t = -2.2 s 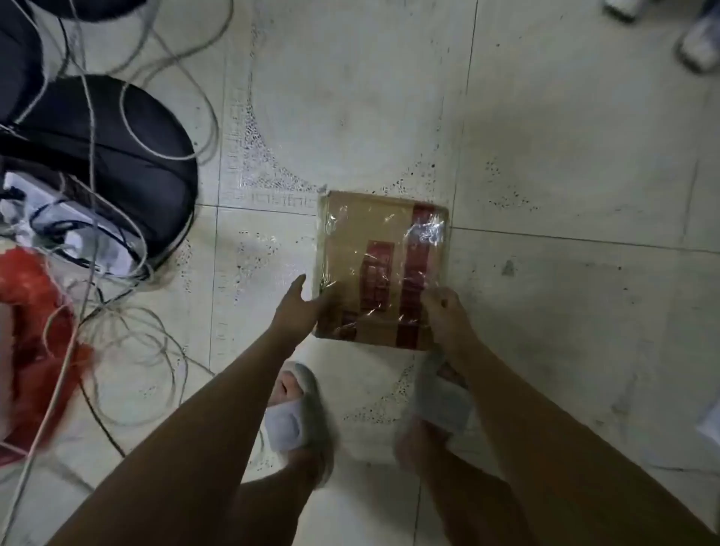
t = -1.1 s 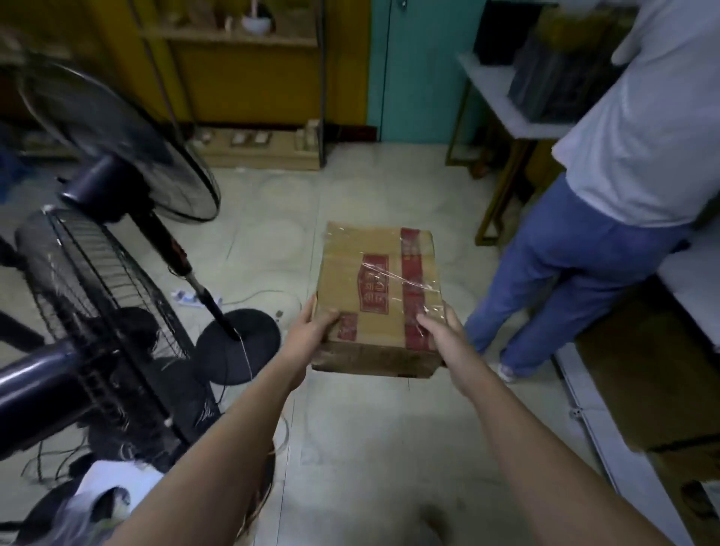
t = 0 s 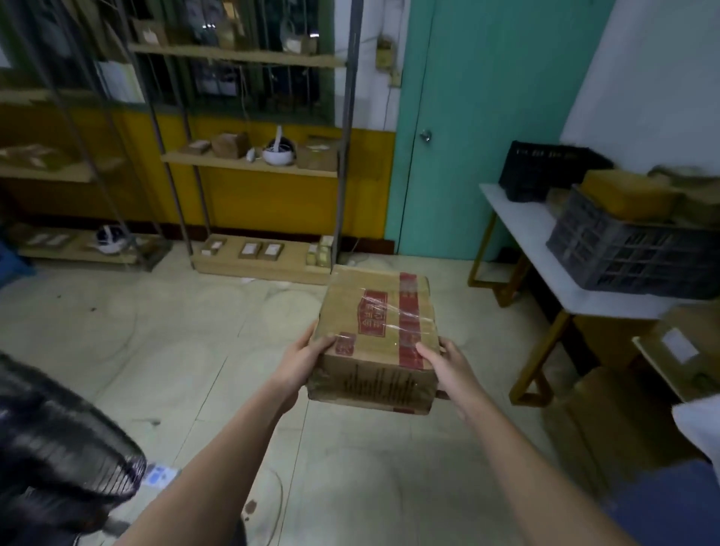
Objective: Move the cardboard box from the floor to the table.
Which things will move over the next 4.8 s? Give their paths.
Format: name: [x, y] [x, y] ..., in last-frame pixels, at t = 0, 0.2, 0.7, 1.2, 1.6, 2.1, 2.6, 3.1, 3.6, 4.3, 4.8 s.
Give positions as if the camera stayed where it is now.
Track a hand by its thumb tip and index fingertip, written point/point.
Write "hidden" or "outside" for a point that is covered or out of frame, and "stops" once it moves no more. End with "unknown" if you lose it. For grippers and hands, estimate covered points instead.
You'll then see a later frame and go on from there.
cardboard box with red tape: [375, 335] [374, 275] [426, 203] [458, 164] [459, 161] [482, 161] [519, 177] [529, 187] [531, 189] [534, 184] [535, 171]
left hand: [334, 332]/[335, 316] [341, 265]/[340, 258] [402, 197]/[397, 193] [440, 159]/[431, 158] [445, 155]/[438, 155] [469, 154]/[470, 154] [509, 167]/[512, 170] [514, 183]/[524, 180] [519, 187]/[530, 179] [520, 173]/[527, 181] [534, 161]/[533, 178]
right hand: [416, 339]/[422, 336] [409, 278]/[415, 282] [452, 208]/[455, 212] [478, 168]/[482, 169] [475, 166]/[480, 170] [498, 167]/[499, 176] [528, 184]/[531, 193] [532, 191]/[534, 199] [534, 193]/[537, 202] [540, 192]/[532, 199] [538, 172]/[546, 174]

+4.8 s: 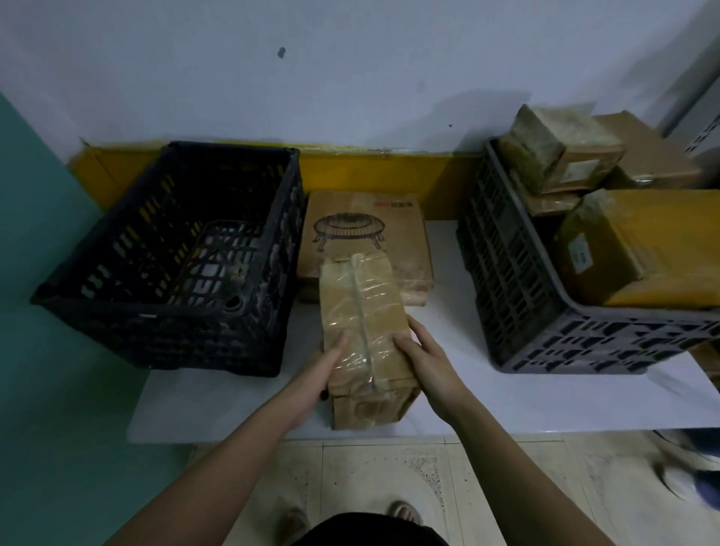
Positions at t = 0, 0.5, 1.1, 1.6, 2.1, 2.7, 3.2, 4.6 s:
cardboard box with red tape: [366, 335] [345, 342] [380, 327] [388, 309] [384, 211] [221, 129] [202, 201] [217, 228]
left hand: [353, 331]/[355, 338] [307, 366]/[317, 364] [325, 326]/[324, 321] [348, 328]/[336, 296] [326, 227]/[329, 215] [188, 173]/[163, 151] [153, 205]/[123, 191] [204, 265]/[231, 240]
right hand: [396, 334]/[395, 314] [404, 339]/[414, 335] [434, 330]/[435, 336] [435, 315]/[448, 315] [442, 222]/[456, 204] [284, 120]/[310, 101] [250, 223]/[280, 193] [261, 234]/[287, 193]

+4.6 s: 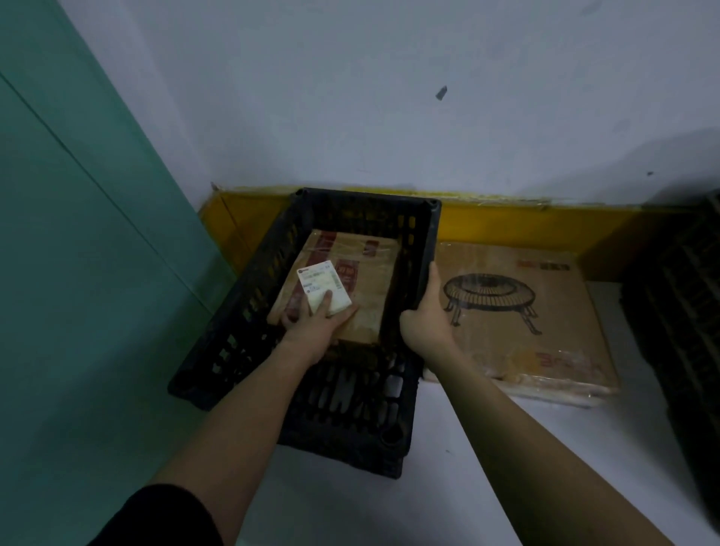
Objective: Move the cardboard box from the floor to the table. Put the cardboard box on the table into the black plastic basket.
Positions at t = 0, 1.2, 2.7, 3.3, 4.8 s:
flat cardboard box with grill picture: [518, 319] [518, 319] [554, 376] [611, 370] [603, 464]
left hand: [326, 335]/[355, 307] [491, 258]/[485, 243] [500, 412]/[448, 397] [513, 416]/[464, 377] [629, 429]/[483, 347]
right hand: [406, 318]/[438, 266] [597, 292]/[599, 280] [653, 425]/[637, 419] outside outside/[621, 453]

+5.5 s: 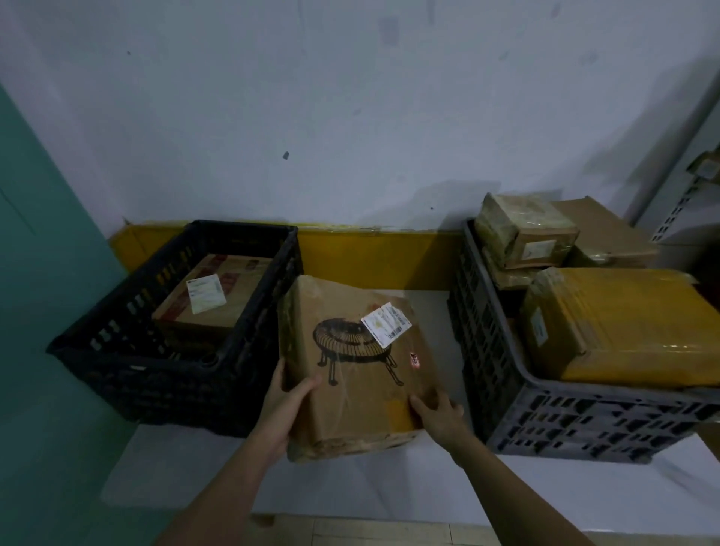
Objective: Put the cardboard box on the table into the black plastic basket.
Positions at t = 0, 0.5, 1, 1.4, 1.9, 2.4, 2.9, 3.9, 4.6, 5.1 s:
flat cardboard box with grill picture: [358, 366] [350, 411] [348, 413] [358, 360] [335, 270] [269, 234] [236, 273] [264, 285] [200, 259] [219, 295]
left hand: [322, 371]/[292, 351] [325, 431]/[292, 421] [323, 435]/[294, 426] [326, 399]/[303, 362] [291, 298]/[272, 259] [130, 227]/[130, 219] [97, 269]/[77, 264] [137, 290]/[143, 289] [32, 253]/outside [71, 285]/[42, 271]
right hand: [406, 395]/[434, 391] [396, 427]/[444, 398] [395, 433]/[446, 398] [409, 408]/[463, 387] [430, 332]/[447, 324] [356, 254]/[363, 266] [248, 251]/[271, 275] [211, 267]/[257, 271] [196, 274]/[189, 281] [231, 321]/[256, 319]

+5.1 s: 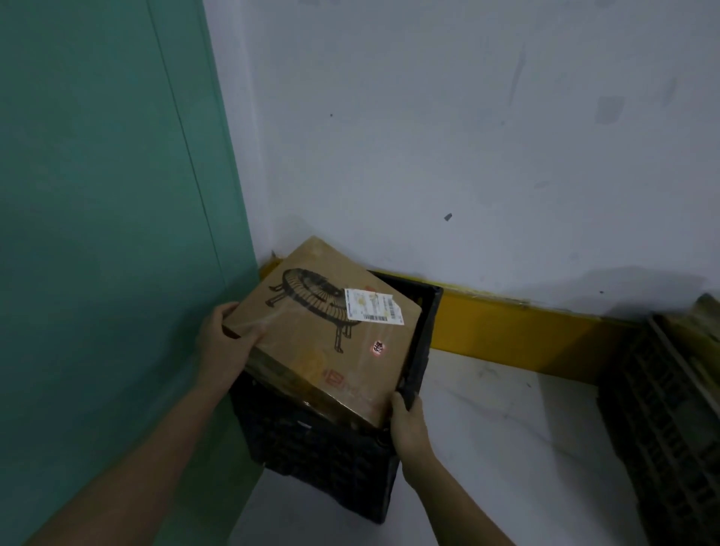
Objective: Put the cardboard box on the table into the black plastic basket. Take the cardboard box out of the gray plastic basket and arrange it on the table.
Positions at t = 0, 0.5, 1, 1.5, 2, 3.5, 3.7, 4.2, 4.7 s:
flat cardboard box with grill picture: [326, 332] [330, 334] [336, 336] [355, 335] stops
small tape-wrapped cardboard box: [706, 321] [706, 321] [706, 321] [706, 321] [706, 321] [706, 321] [708, 348] [712, 346] [704, 272]
left hand: [263, 326]/[239, 308] [271, 330]/[245, 312] [282, 327]/[256, 295] [400, 300]/[380, 273] [609, 294]/[564, 267] outside outside outside outside
right hand: [392, 390]/[406, 388] [403, 387]/[403, 391] [413, 379]/[412, 386] [462, 326]/[473, 321] [659, 313]/[657, 301] outside outside outside outside

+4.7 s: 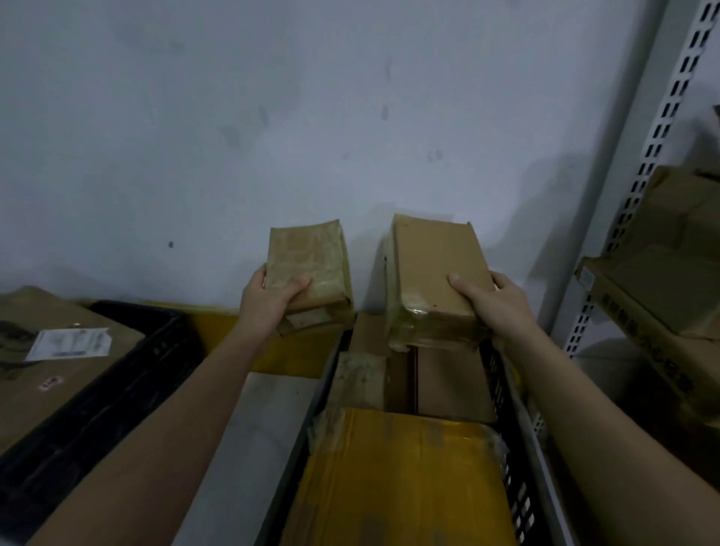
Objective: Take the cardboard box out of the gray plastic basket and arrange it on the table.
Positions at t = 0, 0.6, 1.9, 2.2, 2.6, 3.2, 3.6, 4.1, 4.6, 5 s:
small tape-wrapped cardboard box: [309, 276] [191, 315] [204, 409] [211, 391] [209, 387] [179, 379] stops
plain brown cardboard box: [436, 281] [265, 297] [238, 401] [243, 386] [243, 385] [232, 384] [221, 384] [217, 385] [200, 390] [200, 390]
left hand: [309, 271]/[288, 263] [177, 308]/[167, 304] [193, 456]/[204, 412] [199, 421]/[211, 390] [204, 419]/[215, 384] [156, 369]/[163, 341] [154, 360]/[160, 332] [161, 379]/[172, 350] [229, 368]/[238, 346] [299, 350]/[310, 322]
right hand: [451, 272]/[470, 271] [266, 281]/[303, 276] [242, 407]/[275, 402] [251, 391]/[279, 388] [249, 390]/[279, 393] [241, 420]/[252, 405] [226, 422]/[238, 407] [241, 406]/[257, 398] [248, 371]/[263, 366] [320, 318]/[326, 316]

